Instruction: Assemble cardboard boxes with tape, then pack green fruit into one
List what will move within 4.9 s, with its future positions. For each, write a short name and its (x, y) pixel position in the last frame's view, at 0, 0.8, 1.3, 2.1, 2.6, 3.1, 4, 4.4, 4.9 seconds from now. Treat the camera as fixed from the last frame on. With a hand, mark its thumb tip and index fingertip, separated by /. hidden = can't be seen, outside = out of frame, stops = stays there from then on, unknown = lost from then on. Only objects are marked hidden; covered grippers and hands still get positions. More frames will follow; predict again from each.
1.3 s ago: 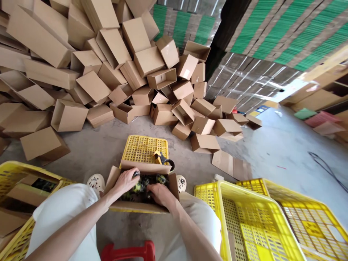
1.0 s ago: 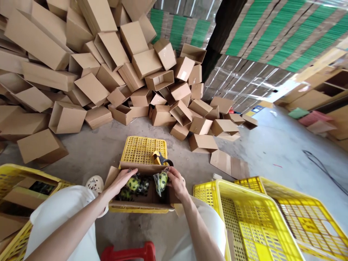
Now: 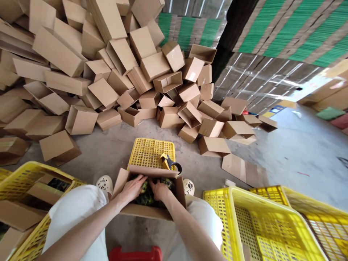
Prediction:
plastic-wrapped green fruit pack: (144, 190) (146, 195) (150, 185) (145, 185) (146, 191) (144, 184) (152, 188) (153, 193) (141, 187)
plastic-wrapped green fruit pack: (165, 186) (158, 182) (166, 189) (162, 183) (161, 182) (160, 181) (164, 185) (164, 195) (160, 192)
left hand: (138, 188)/(146, 177) (142, 193)/(150, 184) (148, 176)/(149, 177) (137, 185)/(141, 178) (138, 188)/(145, 180) (147, 173)/(151, 175) (150, 179)/(151, 179) (142, 205)/(136, 199) (142, 176)/(146, 177)
right hand: (157, 196)/(150, 181) (165, 179)/(164, 185) (166, 179)/(169, 183) (160, 182)/(165, 186) (159, 183)/(161, 185) (160, 185)/(160, 175) (159, 184)/(160, 175) (161, 179)/(161, 183) (159, 176)/(156, 174)

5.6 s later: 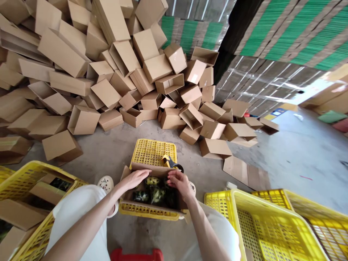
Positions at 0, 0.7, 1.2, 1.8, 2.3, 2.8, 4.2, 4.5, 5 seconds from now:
plastic-wrapped green fruit pack: (152, 193) (151, 196) (148, 197) (145, 195) (144, 198) (135, 194) (134, 193) stops
plastic-wrapped green fruit pack: (170, 196) (163, 198) (165, 200) (162, 193) (160, 199) (164, 195) (156, 194) stops
left hand: (148, 172)/(152, 172) (142, 203)/(143, 196) unknown
right hand: (167, 175)/(167, 175) (160, 189)/(158, 184) (158, 188)/(156, 190) (156, 206)/(150, 193) (163, 190)/(159, 191) (166, 202)/(168, 183) (165, 196)/(160, 188) (157, 196)/(164, 184) (161, 199)/(161, 185)

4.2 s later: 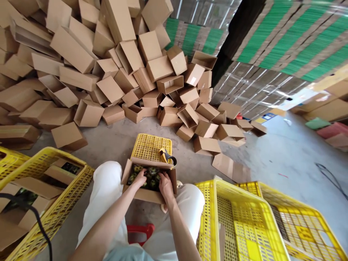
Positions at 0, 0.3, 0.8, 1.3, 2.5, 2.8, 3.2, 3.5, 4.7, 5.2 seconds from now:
plastic-wrapped green fruit pack: (136, 175) (136, 175) (136, 174) (148, 177) (148, 180) (145, 178) stops
left hand: (147, 179)/(148, 171) (148, 182)/(151, 174) (148, 180)/(149, 173) (146, 174)/(144, 176) (140, 182)/(148, 179) (143, 187)/(144, 184) (146, 183)/(146, 182) (142, 172)/(144, 173) (145, 177)/(142, 170) (141, 172)/(137, 166)
right hand: (161, 179)/(157, 173) (154, 178)/(160, 170) (158, 181)/(158, 171) (163, 174)/(161, 170) (152, 184)/(151, 183) (167, 179)/(162, 179) (167, 178)/(163, 177) (163, 176)/(162, 174) (155, 184)/(157, 172) (154, 184)/(154, 179)

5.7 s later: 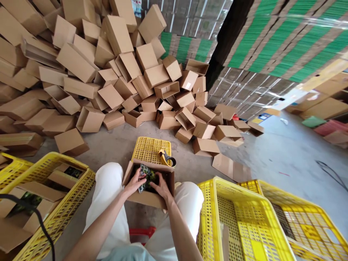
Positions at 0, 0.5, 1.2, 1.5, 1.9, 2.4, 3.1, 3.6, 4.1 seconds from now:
plastic-wrapped green fruit pack: (154, 179) (154, 180) (150, 186) (151, 185) (157, 181) stops
left hand: (146, 179)/(142, 167) (145, 181)/(140, 167) (144, 176)/(140, 168) (145, 177)/(141, 169) (142, 174)/(141, 168) (144, 185)/(148, 177) (141, 184)/(144, 180) (145, 188)/(149, 187) (138, 183)/(140, 175)
right hand: (152, 183)/(154, 174) (160, 176)/(157, 173) (149, 184)/(151, 179) (152, 181)/(151, 182) (164, 176)/(161, 172) (161, 181)/(163, 172) (158, 183)/(165, 176) (150, 191)/(154, 176) (152, 186)/(148, 176)

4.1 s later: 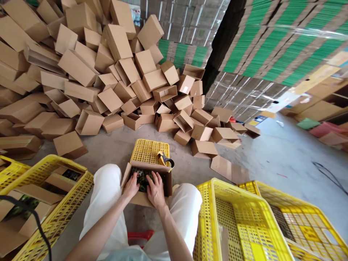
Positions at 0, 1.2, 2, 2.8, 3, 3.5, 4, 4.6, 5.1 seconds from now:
plastic-wrapped green fruit pack: (141, 180) (145, 183) (146, 184) (150, 181) (150, 182) (147, 182) stops
left hand: (137, 185)/(139, 177) (141, 175)/(143, 179) (142, 187)/(144, 187) (137, 181)/(139, 167) (137, 181)/(141, 175) (139, 177)/(142, 174) (135, 188)/(138, 175) (133, 187)/(137, 186) (136, 185)/(139, 186)
right hand: (151, 187)/(147, 177) (148, 187)/(150, 179) (158, 181)/(158, 174) (163, 178)/(159, 179) (164, 179)/(164, 174) (148, 188)/(151, 175) (162, 178)/(160, 172) (159, 178)/(158, 174) (159, 178)/(157, 175)

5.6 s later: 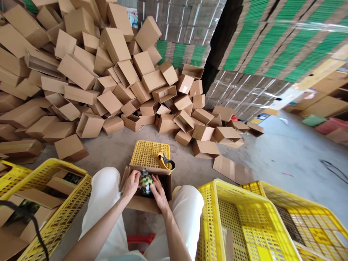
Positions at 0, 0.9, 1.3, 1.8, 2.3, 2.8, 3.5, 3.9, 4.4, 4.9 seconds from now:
plastic-wrapped green fruit pack: (145, 182) (150, 184) (146, 182) (143, 184) (146, 185) (151, 188) (148, 188) (150, 187) (141, 178) (143, 179)
left hand: (139, 173)/(141, 175) (137, 180)/(140, 180) (133, 174)/(133, 176) (133, 174)/(136, 178) (141, 180)/(141, 180) (151, 197)/(150, 181) (144, 177)/(144, 180) (145, 181)/(145, 182) (135, 176)/(137, 179) (138, 178)/(138, 180)
right hand: (151, 185)/(149, 181) (163, 179)/(160, 178) (159, 179)/(157, 175) (154, 182)/(153, 176) (164, 178)/(158, 176) (167, 180)/(159, 177) (157, 181)/(152, 179) (160, 180)/(154, 183) (163, 179)/(158, 177) (152, 190)/(154, 181)

